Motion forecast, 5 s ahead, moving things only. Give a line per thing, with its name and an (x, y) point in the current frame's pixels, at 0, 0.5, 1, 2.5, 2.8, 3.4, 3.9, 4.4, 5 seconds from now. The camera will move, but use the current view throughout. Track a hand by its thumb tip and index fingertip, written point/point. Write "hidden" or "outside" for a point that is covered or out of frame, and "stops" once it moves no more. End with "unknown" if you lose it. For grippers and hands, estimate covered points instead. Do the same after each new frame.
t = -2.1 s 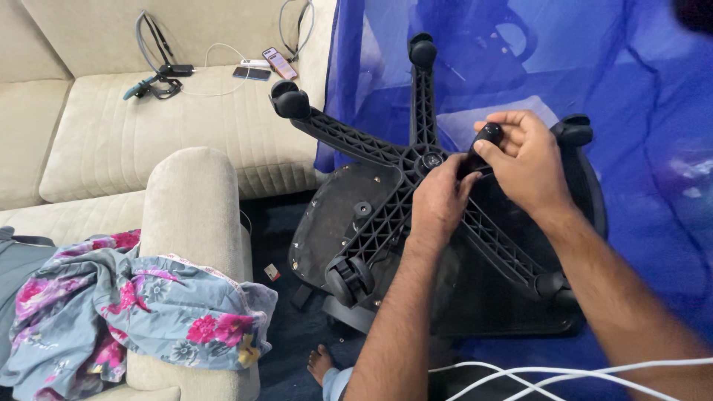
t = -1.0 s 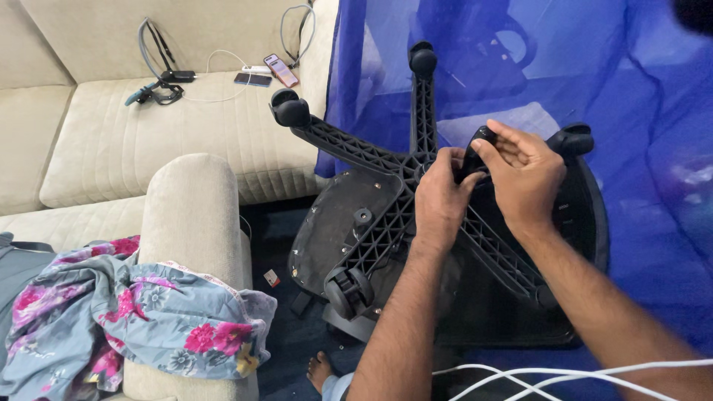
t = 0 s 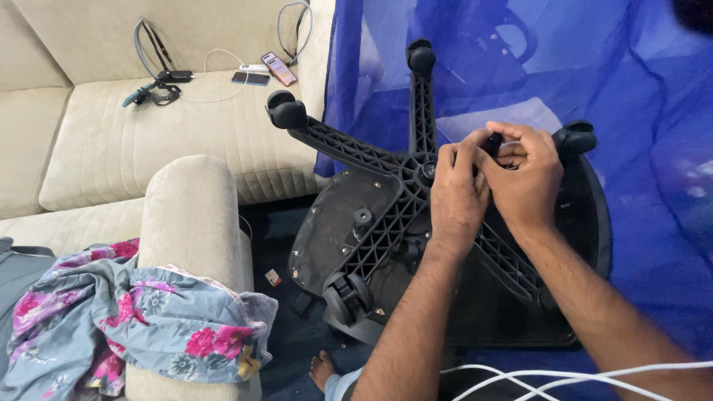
black-handled screwdriver: (481, 157) (485, 150) (484, 145) (522, 189) (485, 197) (407, 206) (405, 181) (406, 185) (407, 188)
black five-legged office chair base with casters: (426, 173) (426, 173) (426, 173) (425, 167) (431, 173) (427, 183) (428, 204) stops
left hand: (486, 168)/(482, 128) (487, 165)/(485, 130) (489, 170)/(493, 132) (406, 222)/(455, 237) (367, 239)/(418, 237) (380, 240)/(390, 229) (415, 196)/(407, 203) (420, 198)/(398, 166) (423, 196)/(398, 157)
right hand: (474, 152)/(492, 127) (475, 153)/(487, 122) (487, 155)/(485, 122) (550, 177)/(576, 137) (507, 191)/(531, 156) (415, 200)/(425, 162) (417, 176)/(415, 142) (421, 172)/(423, 143) (418, 173)/(418, 140)

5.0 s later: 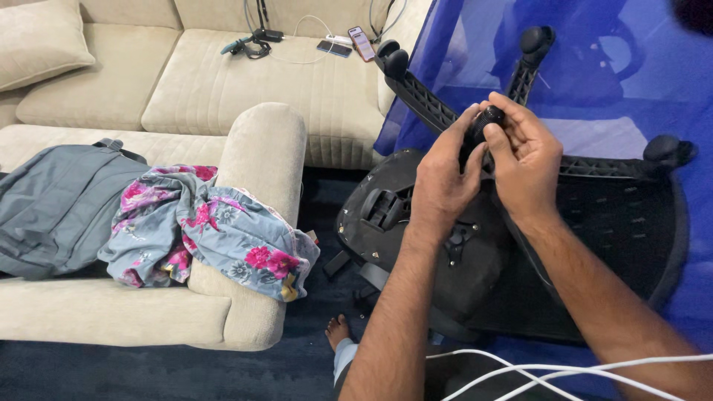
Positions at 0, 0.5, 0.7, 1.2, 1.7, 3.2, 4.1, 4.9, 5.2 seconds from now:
right hand: (487, 126)/(493, 94) (485, 135)/(491, 104) (488, 131)/(492, 108) (487, 131)/(493, 113) (485, 132)/(486, 112) (488, 132)/(485, 105) (481, 124)/(493, 107) (472, 134)/(484, 106) (480, 133)/(488, 102)

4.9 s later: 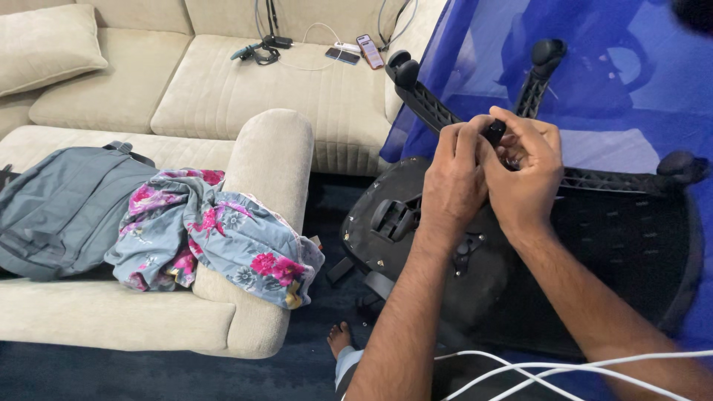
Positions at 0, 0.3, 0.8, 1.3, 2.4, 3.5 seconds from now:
black-handled screwdriver: (488, 138) (483, 144) (483, 148) (484, 147) (508, 151) (558, 162)
left hand: (491, 151)/(485, 115) (492, 151)/(488, 113) (496, 155)/(483, 117) (494, 155)/(482, 113) (486, 182)/(471, 156) (461, 213)/(467, 191)
right hand: (480, 141)/(493, 114) (488, 140)/(497, 110) (494, 147)/(497, 118) (496, 135)/(500, 114) (528, 135)/(561, 106) (577, 148)/(616, 126)

